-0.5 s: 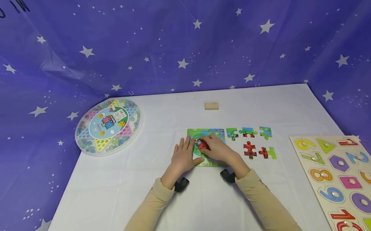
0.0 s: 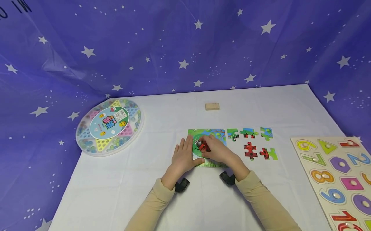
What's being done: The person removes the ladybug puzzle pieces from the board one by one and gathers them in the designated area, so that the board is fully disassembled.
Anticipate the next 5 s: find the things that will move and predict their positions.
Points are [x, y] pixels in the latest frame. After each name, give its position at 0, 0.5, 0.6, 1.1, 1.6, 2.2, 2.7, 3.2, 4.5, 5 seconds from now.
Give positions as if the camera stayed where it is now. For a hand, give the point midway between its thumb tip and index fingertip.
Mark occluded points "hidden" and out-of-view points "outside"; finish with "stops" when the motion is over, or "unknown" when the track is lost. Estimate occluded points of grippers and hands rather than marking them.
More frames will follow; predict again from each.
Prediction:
ladybug head puzzle piece: [198, 145] [197, 144] [198, 145] [217, 141] [231, 155] [233, 154] [235, 152] [234, 152] hidden hidden
right hand: [200, 148] [200, 145] [201, 146] [221, 141] [236, 152] [239, 153] [241, 150] [240, 150] [217, 159] [218, 159]

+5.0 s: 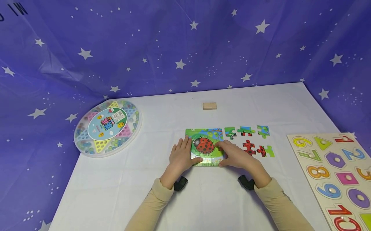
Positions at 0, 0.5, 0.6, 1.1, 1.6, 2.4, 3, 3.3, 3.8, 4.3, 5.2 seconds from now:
light green grass corner puzzle piece: [217, 158] [219, 157] [219, 157] [247, 155] [270, 170] stops
green grass edge puzzle piece: [206, 160] [206, 160] [206, 160] [206, 160] [206, 160] [206, 160] [206, 160] [206, 160] [205, 159] [207, 158] [227, 156]
right hand: [216, 157] [217, 153] [219, 152] [248, 152] [269, 166] [262, 158] [208, 155] [205, 159] [204, 161] [205, 160] [228, 159]

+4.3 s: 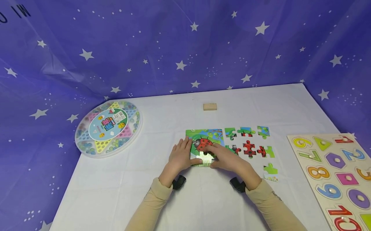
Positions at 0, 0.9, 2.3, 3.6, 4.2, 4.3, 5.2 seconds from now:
green grass edge puzzle piece: [207, 158] [227, 156] [250, 168] stops
right hand: [205, 160] [229, 159] [252, 168] [193, 156] stops

